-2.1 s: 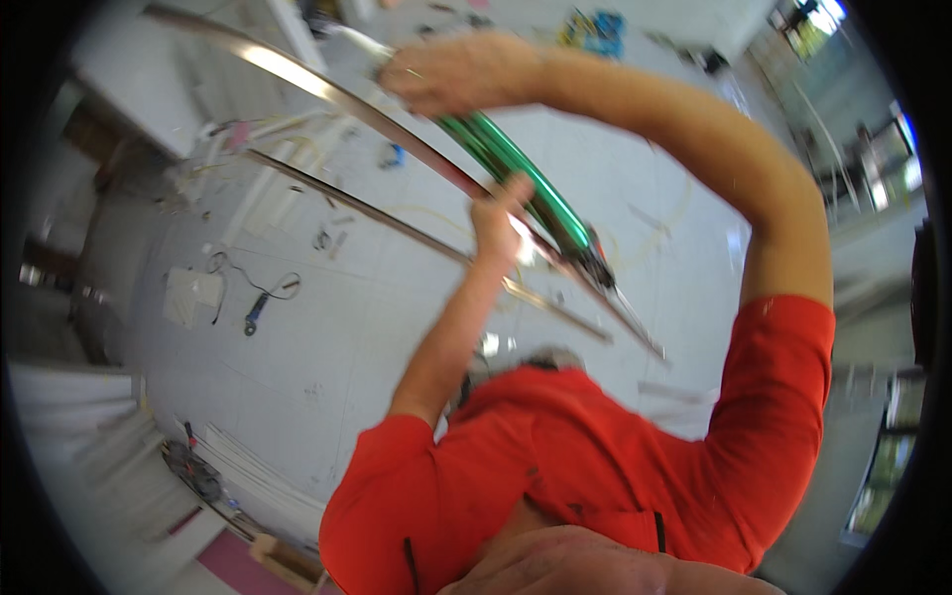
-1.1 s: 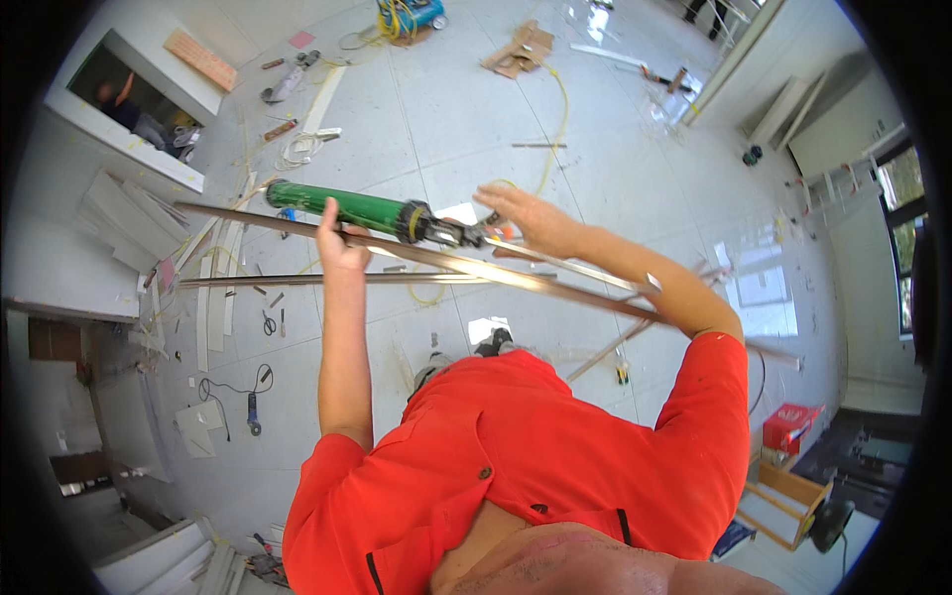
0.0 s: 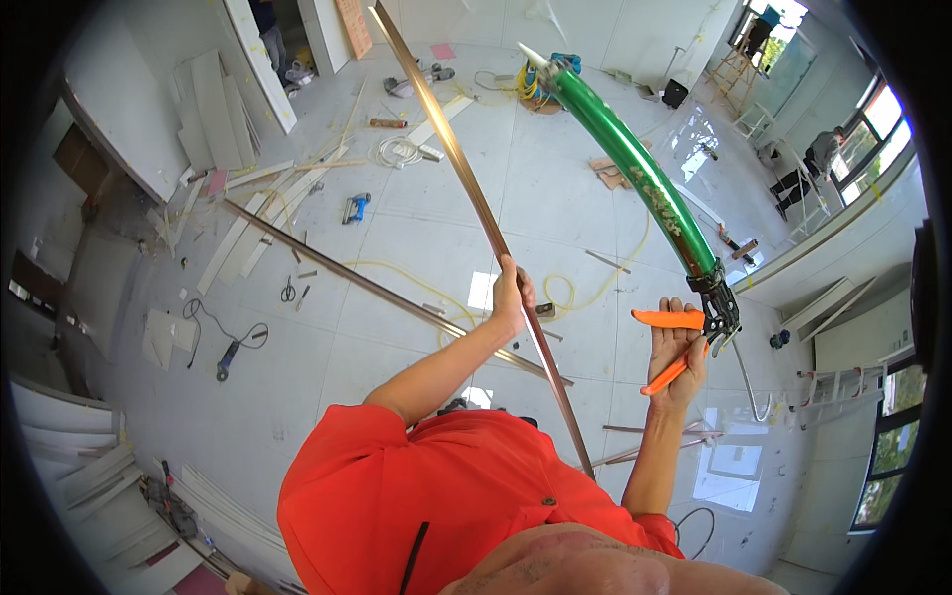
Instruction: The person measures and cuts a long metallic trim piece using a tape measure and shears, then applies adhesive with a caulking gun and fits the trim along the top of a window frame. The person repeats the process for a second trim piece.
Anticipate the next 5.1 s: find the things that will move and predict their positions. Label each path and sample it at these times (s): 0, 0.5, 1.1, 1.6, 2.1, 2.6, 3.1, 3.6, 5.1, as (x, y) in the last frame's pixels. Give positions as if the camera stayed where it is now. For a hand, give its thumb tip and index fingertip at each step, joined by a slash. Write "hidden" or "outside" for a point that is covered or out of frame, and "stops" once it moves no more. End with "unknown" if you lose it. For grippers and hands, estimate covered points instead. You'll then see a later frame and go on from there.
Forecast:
green caulking gun with orange handles: (652, 186) (645, 128) (626, 112) (629, 120) (650, 130) (654, 141) (649, 144) (642, 173) (638, 230)
long rose-gold metal trim strip: (513, 283) (528, 264) (530, 269) (527, 273) (530, 277) (523, 269) (520, 252) (528, 235) (532, 238)
left hand: (503, 254)/(521, 283) (535, 284)/(548, 314) (536, 290)/(549, 321) (532, 292)/(544, 321) (533, 289)/(544, 314) (520, 287)/(541, 312) (507, 258)/(536, 287) (502, 209)/(533, 239) (486, 146)/(517, 166)
right hand: (705, 336)/(689, 304) (710, 326)/(688, 283) (700, 298)/(677, 260) (701, 300)/(678, 259) (700, 310)/(677, 272) (704, 324)/(679, 270) (700, 320)/(680, 277) (700, 335)/(683, 296) (699, 359)/(690, 330)

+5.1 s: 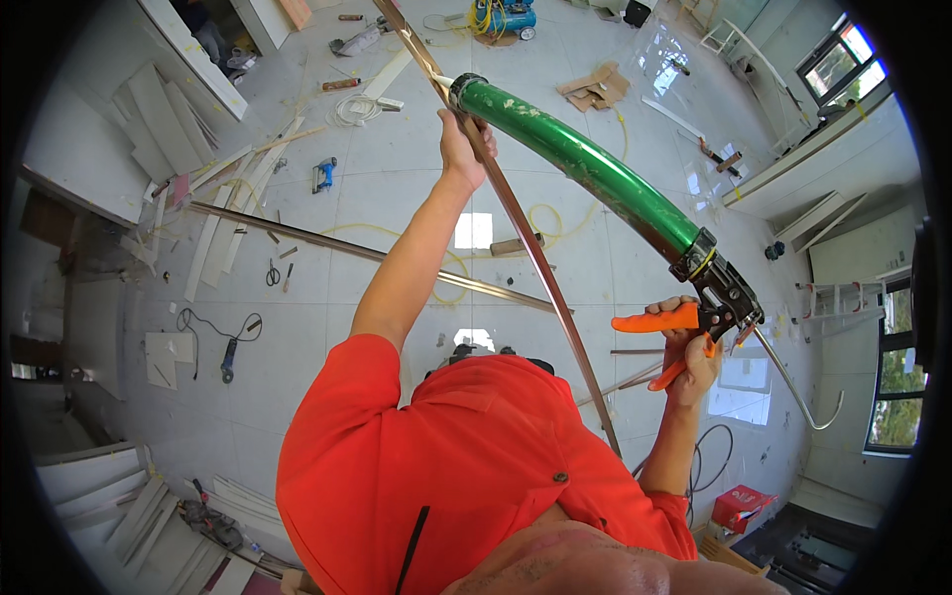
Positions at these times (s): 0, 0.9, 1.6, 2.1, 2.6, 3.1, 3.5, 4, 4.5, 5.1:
green caulking gun with orange handles: (625, 190) (622, 227) (619, 250) (619, 272) (623, 299) (622, 310) (629, 334) (629, 350) (640, 361) (643, 366)
long rose-gold metal trim strip: (506, 201) (499, 201) (464, 176) (448, 183) (434, 190) (433, 196) (429, 215) (421, 226) (408, 240) (397, 250)
left hand: (439, 107)/(478, 124) (415, 103)/(450, 106) (387, 106)/(419, 110) (354, 105)/(387, 107) (310, 111)/(345, 108) (304, 130)/(336, 122) (288, 144)/(318, 139) (279, 163)/(306, 159) (267, 182)/(292, 181) (257, 201)/(283, 195)
right hand: (698, 336)/(688, 300) (709, 352)/(698, 324) (711, 362)/(689, 336) (710, 369)/(684, 350) (717, 389)/(690, 372) (712, 396)/(685, 382) (711, 421)/(688, 410) (703, 430)/(679, 421) (701, 436)/(682, 429) (702, 436)/(684, 430)

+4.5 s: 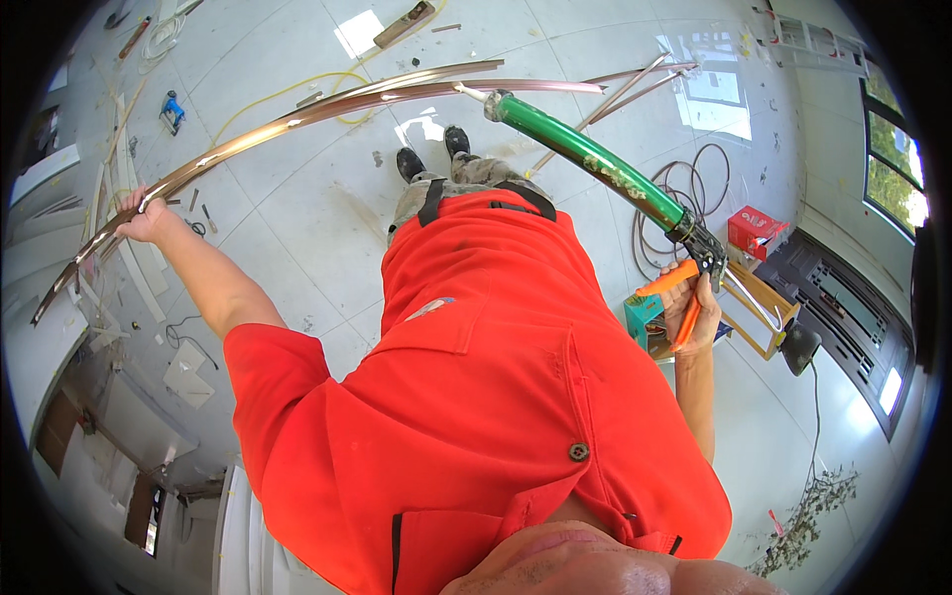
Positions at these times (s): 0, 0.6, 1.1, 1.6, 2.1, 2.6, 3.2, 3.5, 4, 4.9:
green caulking gun with orange handles: (613, 171) (619, 176) (621, 180) (631, 187) (634, 191) (638, 197) (642, 199) (643, 199) (654, 186) (658, 166)
long rose-gold metal trim strip: (268, 132) (266, 148) (265, 161) (261, 173) (257, 181) (253, 188) (245, 191) (246, 190) (248, 192) (249, 181)
left hand: (110, 238)/(123, 213) (118, 257)/(129, 229) (121, 260)/(130, 235) (121, 271)/(129, 246) (119, 277)/(129, 255) (116, 283)/(125, 260) (109, 283)/(121, 262) (110, 283)/(120, 261) (112, 279)/(120, 256) (121, 252)/(135, 236)
right hand: (709, 273)/(685, 261) (710, 272)/(687, 262) (709, 273)/(686, 265) (710, 271)/(685, 259) (706, 268)/(680, 257) (702, 267)/(680, 257) (700, 265)/(676, 255) (699, 265)/(675, 255) (717, 239)/(696, 245) (705, 214)/(702, 227)

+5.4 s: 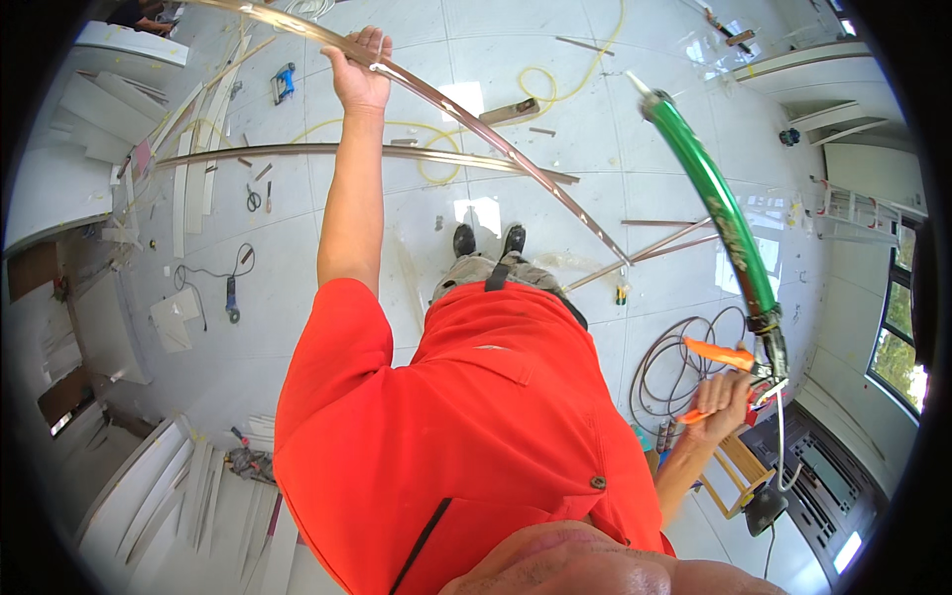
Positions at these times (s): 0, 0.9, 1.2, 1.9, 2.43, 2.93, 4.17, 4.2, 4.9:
green caulking gun with orange handles: (729, 223) (660, 161) (658, 159) (655, 164) (656, 167) (656, 164) (654, 181) (653, 182) (662, 200)
long rose-gold metal trim strip: (439, 100) (478, 54) (482, 51) (480, 56) (482, 59) (484, 61) (490, 77) (490, 77) (495, 68)
left hand: (318, 52)/(357, 37) outside outside outside outside outside outside outside outside
right hand: (752, 376)/(744, 344) (730, 364)/(710, 322) (729, 367)/(706, 321) (728, 366)/(704, 319) (726, 364)/(702, 318) (725, 366)/(702, 318) (721, 374)/(700, 325) (720, 375)/(699, 326) (722, 380)/(706, 339)

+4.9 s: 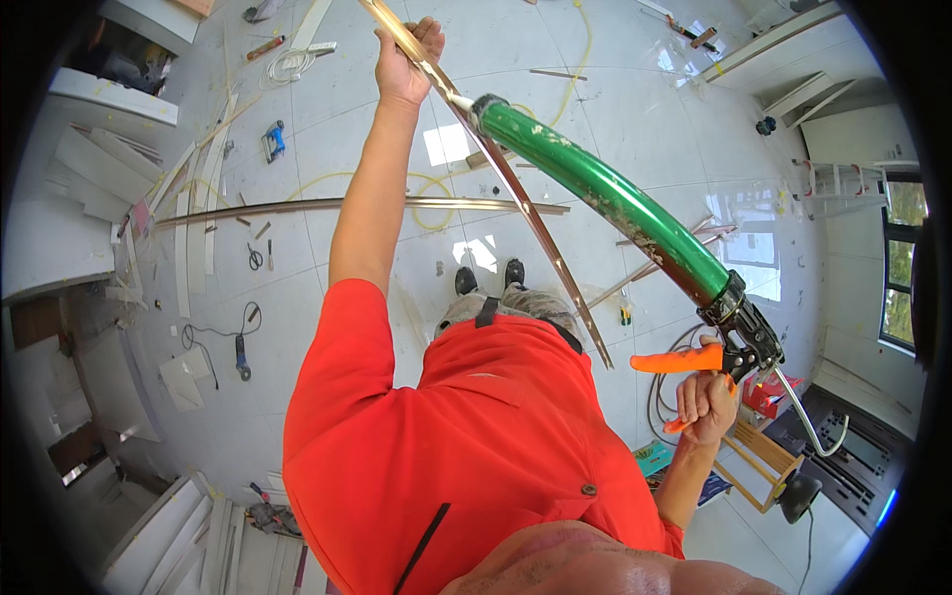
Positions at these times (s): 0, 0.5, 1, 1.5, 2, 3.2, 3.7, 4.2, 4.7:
green caulking gun with orange handles: (640, 216) (701, 239) (728, 329) (743, 323) (765, 349) (767, 232) (754, 214) stops
long rose-gold metal trim strip: (469, 116) (457, 90) (504, 83) (614, 94) (732, 131) (748, 219) (760, 256) (837, 269) (868, 269)
left hand: (373, 32)/(410, 28) (330, 55)/(357, 36) (328, 86)/(347, 65) (522, 40)/(537, 36) (695, 60)/(700, 60) (778, 179)/(773, 174) (790, 210)/(784, 207) (829, 228)/(828, 234) (876, 261)/(875, 259)
right hand: (724, 374)/(703, 339) (708, 356)/(703, 336) (692, 370)/(685, 372) (735, 377)/(726, 361) (751, 374)/(748, 373) (777, 256)/(777, 255) (781, 258)/(777, 258) (847, 281)/(843, 277) (864, 311)/(864, 306)

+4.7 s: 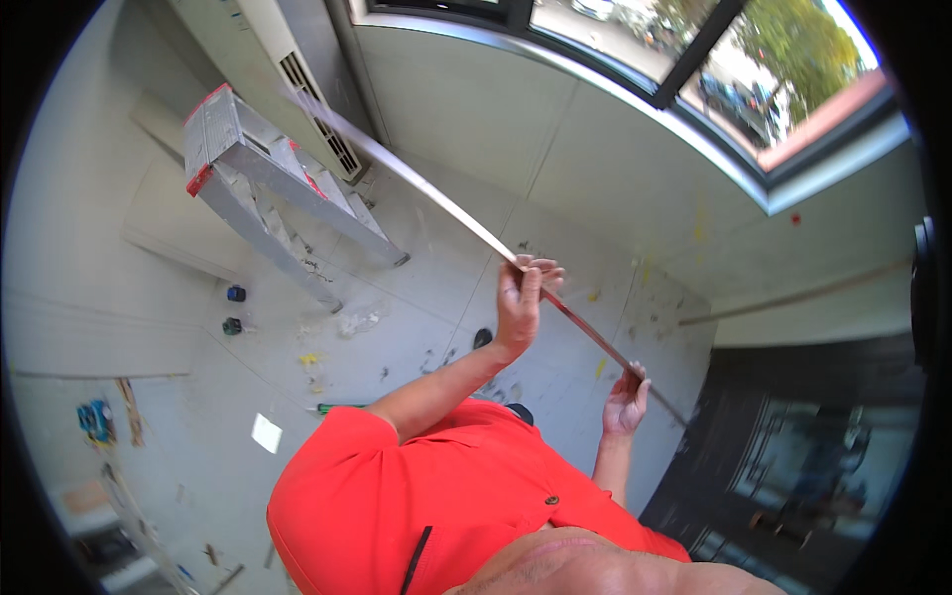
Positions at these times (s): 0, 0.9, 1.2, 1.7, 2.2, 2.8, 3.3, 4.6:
long rose-gold metal trim strip: (550, 296) (566, 123) (554, 107) (550, 98) (556, 102) (575, 106) (577, 104) (571, 113)
left hand: (530, 267)/(530, 258) (525, 79)/(510, 83) (505, 67)/(491, 75) (500, 57)/(483, 66) (502, 61)/(483, 67) (484, 61)/(485, 67) (490, 55)/(491, 67) (494, 65)/(493, 75)
right hand: (651, 381)/(645, 366) (707, 221)/(699, 218) (700, 189)/(692, 189) (697, 174)/(689, 173) (696, 176)/(688, 176) (667, 149)/(665, 157) stops

